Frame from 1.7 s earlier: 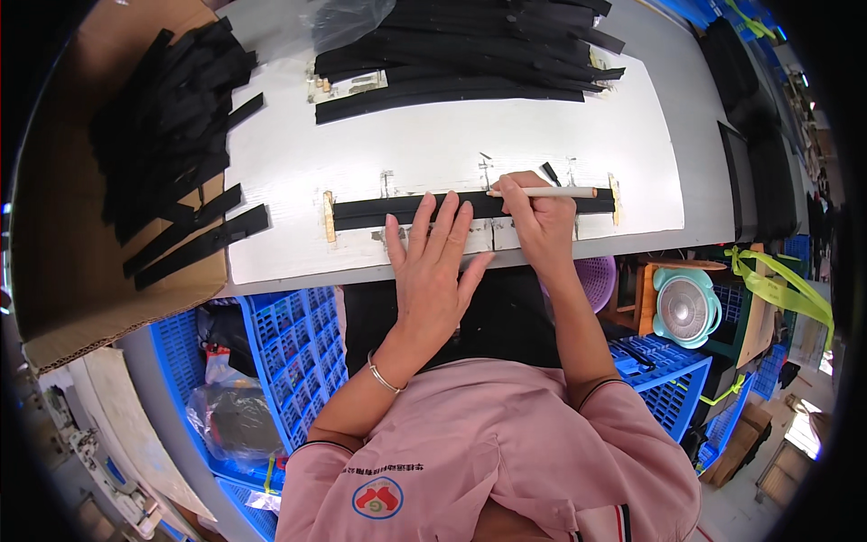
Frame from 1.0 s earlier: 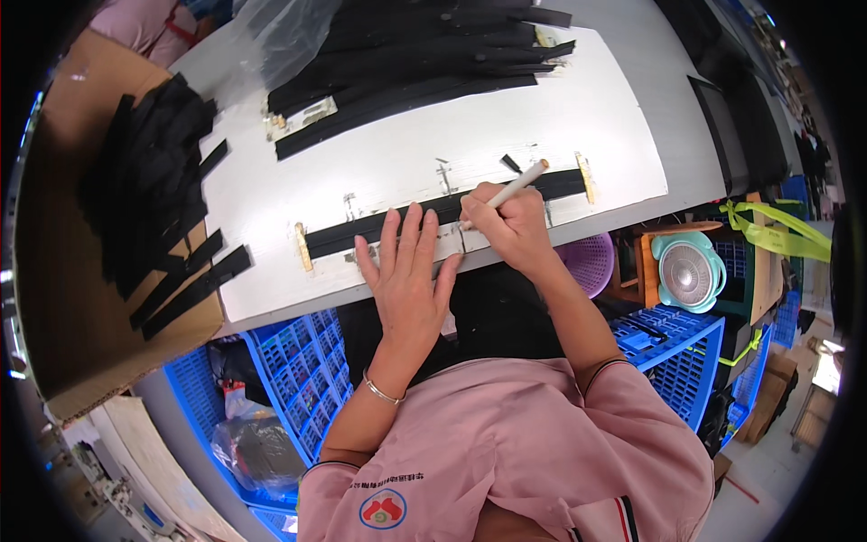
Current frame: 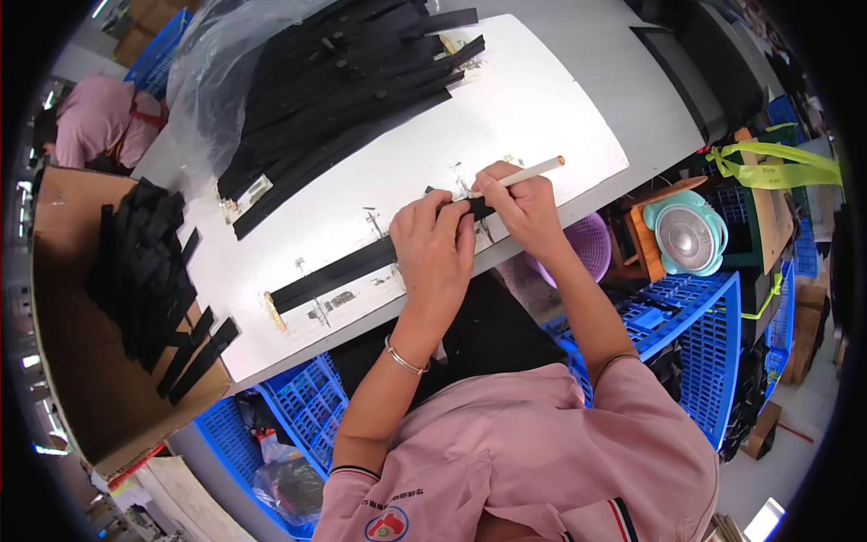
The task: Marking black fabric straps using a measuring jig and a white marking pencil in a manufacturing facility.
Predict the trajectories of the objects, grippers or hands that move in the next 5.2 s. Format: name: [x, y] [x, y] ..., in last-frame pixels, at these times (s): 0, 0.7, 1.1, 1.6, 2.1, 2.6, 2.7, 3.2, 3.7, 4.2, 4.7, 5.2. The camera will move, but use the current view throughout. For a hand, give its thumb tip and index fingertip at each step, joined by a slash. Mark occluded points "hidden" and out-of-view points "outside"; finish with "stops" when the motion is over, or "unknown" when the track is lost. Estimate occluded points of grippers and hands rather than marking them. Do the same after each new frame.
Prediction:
white marking pencil: [516, 178] [502, 182] [551, 172] [537, 168] [534, 169] [492, 262] [479, 266] [536, 234] [534, 230] [355, 254] [353, 258] [356, 263]
black zipper strap: [393, 248] [390, 247] [391, 217] [360, 174] stops
black zipper strap: [203, 360] [203, 360] [203, 360] [203, 360] [214, 357] [337, 287] [341, 284] [380, 252] [362, 264] [366, 265] stops
left hand: [467, 220]/[464, 208] [462, 219]/[459, 204] [455, 228]/[435, 194] [289, 291]/[265, 255] [252, 287]/[253, 283] [440, 208]/[443, 184] [415, 213]/[417, 186] [373, 298]/[354, 270] [355, 312]/[322, 287] [359, 311]/[315, 287] unknown
right hand: [484, 180]/[477, 190] [472, 193]/[478, 201] [518, 172]/[511, 189] [508, 164]/[500, 181] [503, 164]/[493, 175] [471, 230]/[466, 209] [465, 248]/[461, 226] [510, 237]/[516, 185] [499, 213]/[499, 170] [324, 272]/[325, 268] [324, 277]/[328, 272] [330, 286]/[337, 288]

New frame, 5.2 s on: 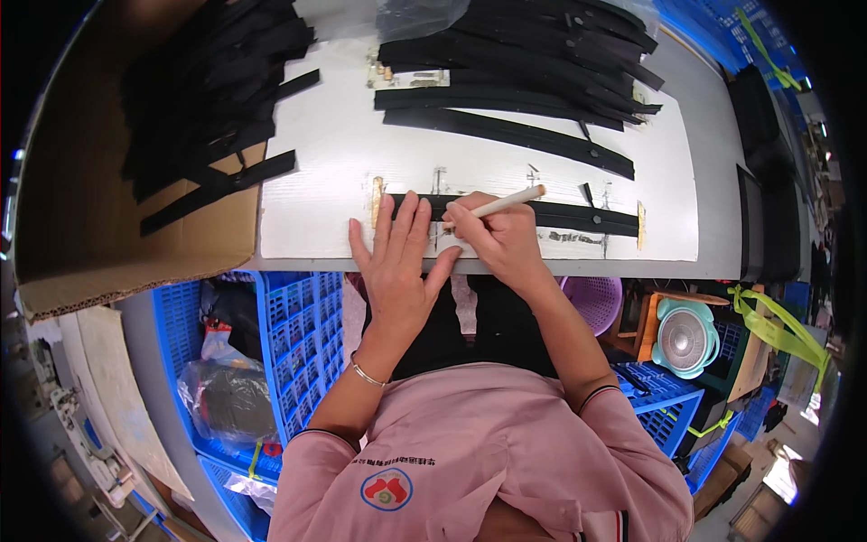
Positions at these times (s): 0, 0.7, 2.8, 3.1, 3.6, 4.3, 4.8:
white marking pencil: [494, 206] [583, 206] [634, 219] [644, 222] [657, 227] [651, 234] [648, 233]
black zipper strap: [518, 213] [515, 214] [500, 211] [503, 208] [504, 143] [505, 156] [505, 156]
bunch of black zipper straps: [210, 92] [210, 92] [210, 92] [210, 92] [210, 92] [212, 78] [218, 121]
left hand: [452, 252]/[426, 206] [514, 267]/[508, 214] [584, 230]/[587, 218] [579, 233]/[591, 215] [558, 141]/[570, 104] [191, 31]/[190, 41] [194, 57]/[193, 76]
right hand: [457, 211]/[454, 217] [553, 192]/[540, 197] [610, 212]/[600, 221] [619, 216]/[608, 225] [643, 207]/[627, 201] [638, 214]/[622, 214] [632, 215]/[617, 214]

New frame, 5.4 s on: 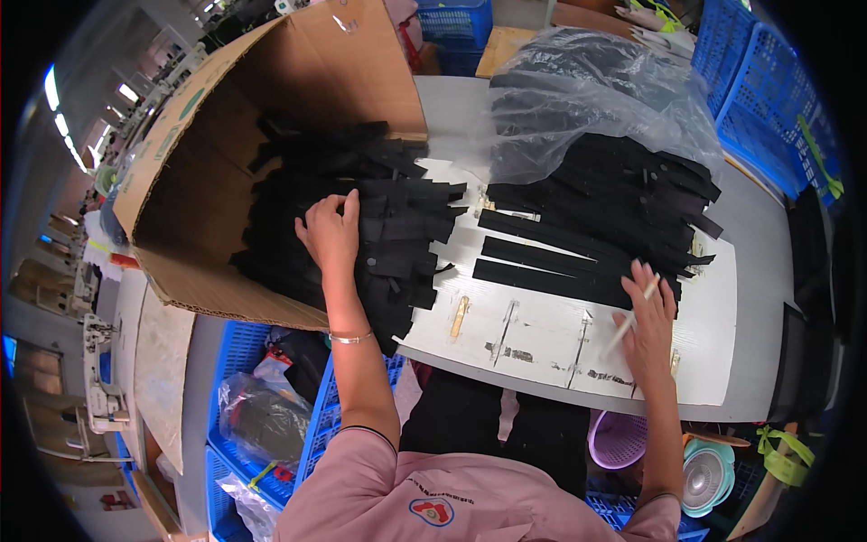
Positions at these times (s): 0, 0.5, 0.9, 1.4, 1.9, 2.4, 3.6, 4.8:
white marking pencil: [631, 314] [624, 271] [630, 322] [654, 355] [649, 351] [652, 350] [645, 363] [647, 410]
black zipper strap: [580, 267] [592, 242] [587, 253] stops
black zipper strap: [574, 287] [585, 256] [581, 266] stops
black zipper strap: hidden hidden hidden hidden hidden hidden [391, 182] [577, 339]
left hand: [354, 195]/[347, 203] [364, 168]/[344, 160] [394, 184]/[382, 186] [393, 262]/[370, 237] [419, 273]/[373, 240] [432, 332]/[419, 307] [368, 200]/[365, 188] [540, 341]/[550, 316]
right hand: [624, 313]/[627, 280] [613, 272]/[623, 243] [620, 320]/[636, 290] [637, 346]/[663, 313] [640, 345]/[661, 326] [643, 341]/[666, 318] [640, 353]/[660, 333] [641, 390]/[658, 378]

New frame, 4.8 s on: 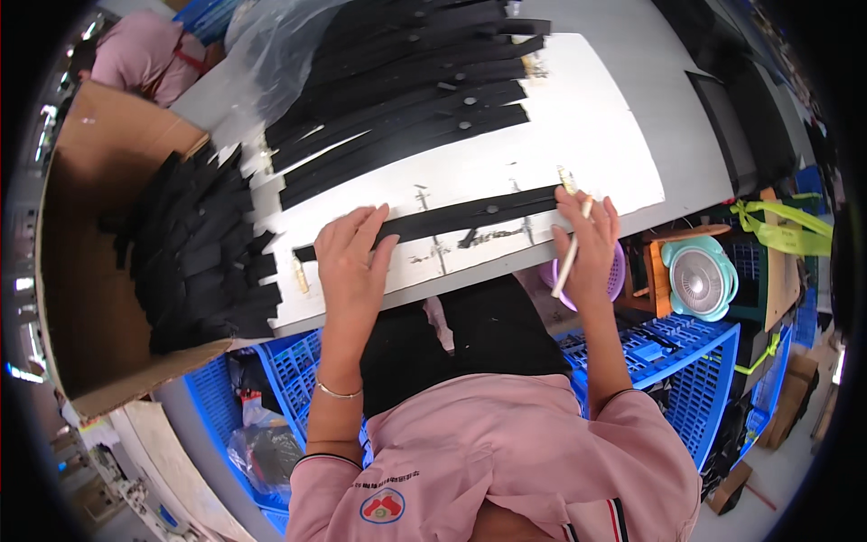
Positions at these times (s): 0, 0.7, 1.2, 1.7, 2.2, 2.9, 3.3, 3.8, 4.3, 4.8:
white marking pencil: [572, 248] [584, 242] [546, 251] [398, 224] [398, 227] [460, 216] [486, 203] [484, 204] [483, 211] [582, 183]
black zipper strap: [433, 221] [433, 227] [417, 229] [420, 231] [420, 231] [419, 231] [422, 232] [421, 233] [427, 230] [435, 227]
left hand: [394, 246]/[387, 217] [386, 293]/[349, 257] stops
right hand: [552, 231]/[561, 208] [568, 223]/[570, 203] [513, 213]/[506, 182] [365, 230]/[365, 234] [363, 232]/[367, 232] [419, 219]/[417, 229] [452, 198]/[450, 208] [449, 199]/[449, 210] [448, 213]/[452, 224] [550, 174]/[538, 187]

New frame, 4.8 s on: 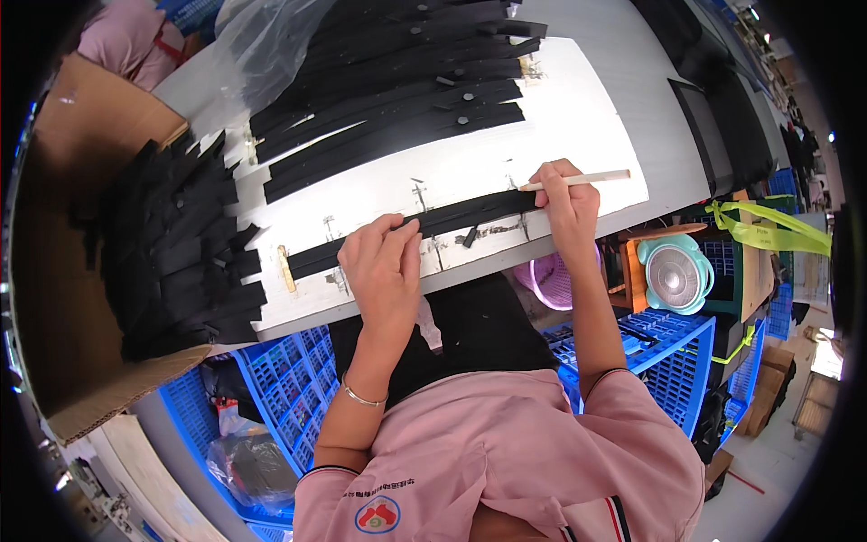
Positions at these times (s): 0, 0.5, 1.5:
left hand: [418, 240]/[417, 227] [504, 211]/[504, 201] [490, 244]/[481, 212]
right hand: [544, 171]/[531, 183] [529, 175]/[522, 185] [562, 174]/[546, 190]

